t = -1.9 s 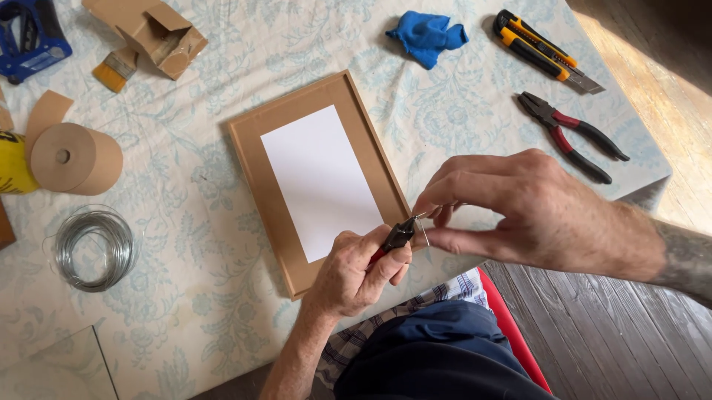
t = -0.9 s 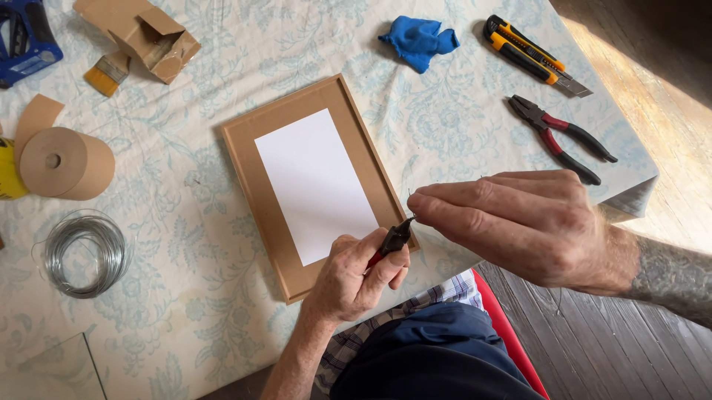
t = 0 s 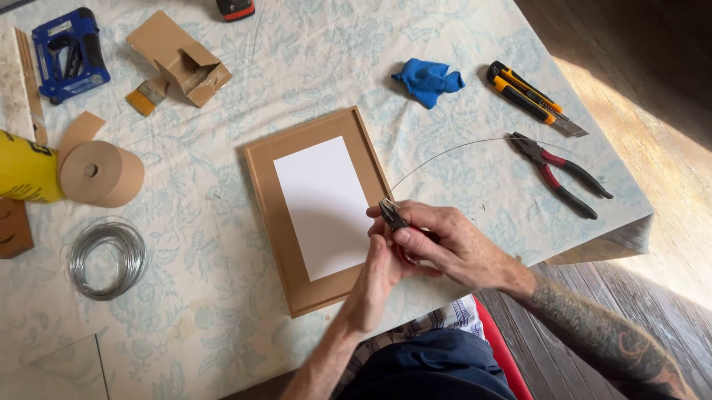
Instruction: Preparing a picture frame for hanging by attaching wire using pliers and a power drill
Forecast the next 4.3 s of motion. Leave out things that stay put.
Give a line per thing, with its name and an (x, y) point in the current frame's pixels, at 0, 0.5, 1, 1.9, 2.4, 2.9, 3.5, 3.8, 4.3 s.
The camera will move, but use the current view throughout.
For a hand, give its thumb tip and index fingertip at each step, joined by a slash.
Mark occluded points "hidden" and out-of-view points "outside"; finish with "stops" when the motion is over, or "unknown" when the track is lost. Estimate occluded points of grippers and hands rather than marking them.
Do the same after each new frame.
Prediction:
small red-handled pliers: (394, 220) (416, 236) (446, 206) (426, 210) (417, 213) (414, 217) (407, 224) (404, 222) (400, 227)
short piece of wire: (445, 152) (449, 170) (371, 126) (381, 103) (383, 115) (373, 193) (377, 133) (389, 134) (329, 119)
left hand: (380, 236)/(421, 215) (385, 233)/(389, 224) (380, 207)/(379, 198) (404, 208)/(399, 201) (400, 209)/(391, 187) (404, 219)/(398, 193) (399, 225)/(382, 192) (394, 223)/(385, 203) (393, 227)/(386, 211)
right hand: (400, 236)/(373, 227) (412, 250)/(437, 262) (445, 195)/(412, 204) (411, 219)/(425, 233) (406, 226)/(426, 233) (408, 230)/(429, 237) (411, 235)/(423, 232) (405, 233)/(419, 227) (411, 241)/(426, 242)

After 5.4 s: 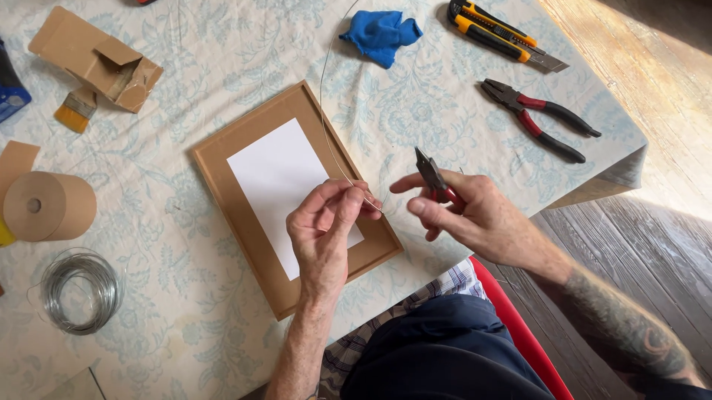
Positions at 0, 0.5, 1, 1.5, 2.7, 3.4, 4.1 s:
small red-handled pliers: (434, 178) (480, 178) (530, 167) (508, 150) (514, 160) stops
short piece of wire: (322, 100) (319, 110) (411, 131) (389, 115) (466, 198) (543, 130) (512, 179)
large red and black pliers: (535, 114) (535, 114) (535, 114) (535, 114) (508, 134) (518, 143) (464, 149)
left hand: (357, 193)/(365, 187) (381, 217)/(381, 209) (426, 221)/(422, 214) (414, 211)/(412, 203) (459, 208)/(464, 200) (416, 204)/(419, 205) (426, 183)/(428, 185)
right hand: (408, 207)/(396, 194) (394, 214)/(397, 201) (457, 211)/(461, 206) (474, 182)/(478, 177) (463, 171)/(465, 145) (456, 159)/(464, 150) (435, 165)/(422, 143)

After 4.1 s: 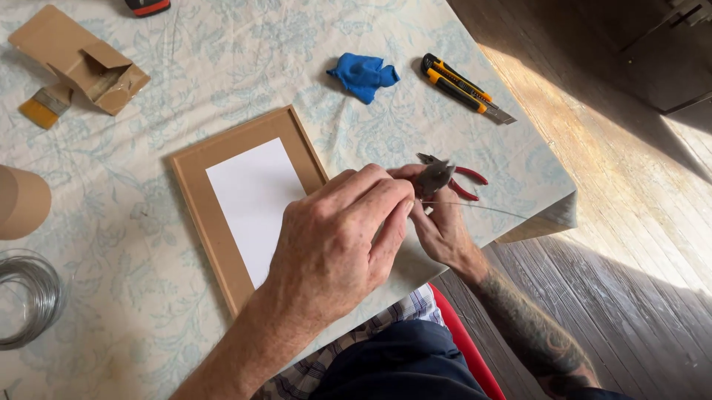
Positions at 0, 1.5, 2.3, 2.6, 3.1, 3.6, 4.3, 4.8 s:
short piece of wire: (473, 206) (484, 222) (513, 237) (569, 258) (557, 257) (529, 249) (559, 265) (536, 267)
large red and black pliers: (433, 180) (416, 183) (428, 201) (425, 207) (427, 209) (424, 213) (426, 218) (418, 221)
left hand: (405, 199)/(406, 201) (401, 216)/(397, 240) (414, 239)/(420, 249) (406, 254)/(423, 254) (413, 258)/(424, 256) (418, 254)/(423, 255) (422, 261)/(426, 263) (419, 262)/(424, 264)
right hand: (407, 192)/(397, 174) (392, 158)/(399, 136) (389, 154)/(403, 159) (382, 165)/(395, 160) (390, 164)/(398, 162) (384, 172)/(393, 166) (379, 175)/(395, 171) (354, 193)/(378, 178)

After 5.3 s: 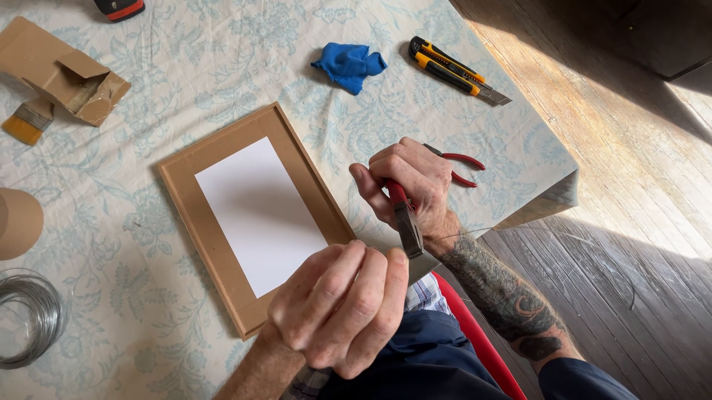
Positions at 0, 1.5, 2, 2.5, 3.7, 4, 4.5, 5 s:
short piece of wire: (540, 230) (314, 148) (285, 147) stops
large red and black pliers: (404, 214) (481, 138) (491, 143) stops
red and black power drill: (120, 9) (120, 9) (120, 9) hidden (249, 372) (259, 375) (257, 374) (301, 359)
left hand: (396, 262)/(402, 256) (297, 213)/(298, 235) (217, 251)/(215, 238) (242, 336)/(221, 314) (253, 318)/(238, 321) (249, 317)/(237, 317) (245, 316)/(234, 317) (251, 320)/(237, 313)
right hand: (356, 162)/(373, 181) (470, 139)/(482, 130) (113, 11)/outside outside (197, 399)/(243, 338) outside/(250, 349) outside/(245, 358) outside/(288, 383)

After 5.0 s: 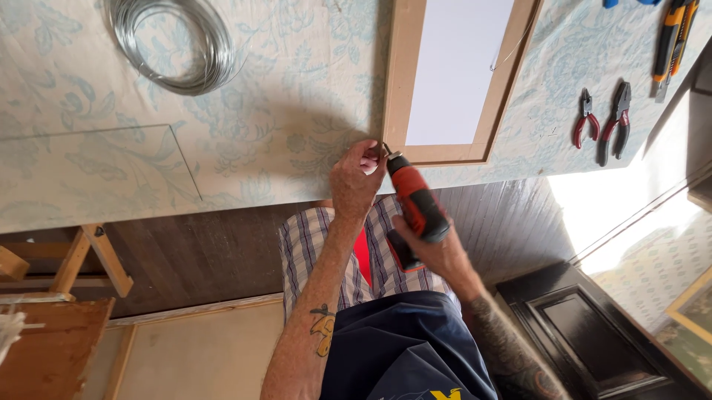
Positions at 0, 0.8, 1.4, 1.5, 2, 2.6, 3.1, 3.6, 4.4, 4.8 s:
red and black power drill: (416, 202) (410, 194) (410, 169) (410, 167) (408, 170) (505, 234) (536, 198) (539, 188) (557, 175) (572, 168)
left hand: (388, 157)/(376, 144) (461, 210)/(451, 198) (440, 168)/(441, 203) (437, 167)/(440, 203) (431, 163)/(439, 199) (469, 210)/(466, 197) (494, 158)/(480, 162) (499, 145)/(489, 148) (498, 152)/(493, 156) (604, 192)/(588, 175)
right hand: (395, 228)/(405, 213) (407, 225)/(412, 211) (412, 222)/(417, 210) (406, 221)/(410, 206) (403, 215)/(407, 201) (465, 250)/(480, 244) (497, 213)/(506, 208) (500, 207)/(508, 198) (510, 195)/(517, 189) (509, 201)/(509, 195)

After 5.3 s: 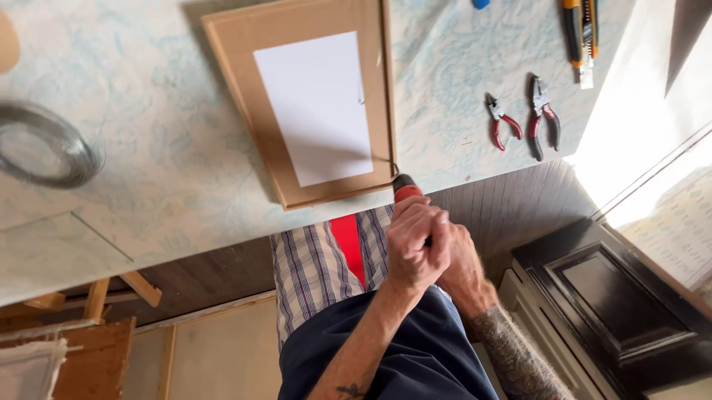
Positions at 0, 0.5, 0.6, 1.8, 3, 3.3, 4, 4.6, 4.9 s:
red and black power drill: (412, 203) (418, 186) (423, 189) (468, 144) (41, 212) stops
small open cardboard box: hidden hidden hidden outside (96, 3) (104, 4) (81, 8) outside (92, 4)
left hand: (443, 213)/(447, 230) (436, 206)/(441, 235) (438, 200)/(443, 232) outside (98, 65)/(112, 65) (86, 61)/(97, 52) (79, 52)/(82, 43) (79, 49)/(89, 45) (75, 50)/(79, 39)
right hand: (412, 228)/(419, 223) (409, 233)/(418, 225) (410, 235)/(419, 226) (444, 131)/(473, 67) outside (164, 29)/(162, 36) (123, 13)/(109, 10) outside/(173, 11) (169, 8)/(128, 12)

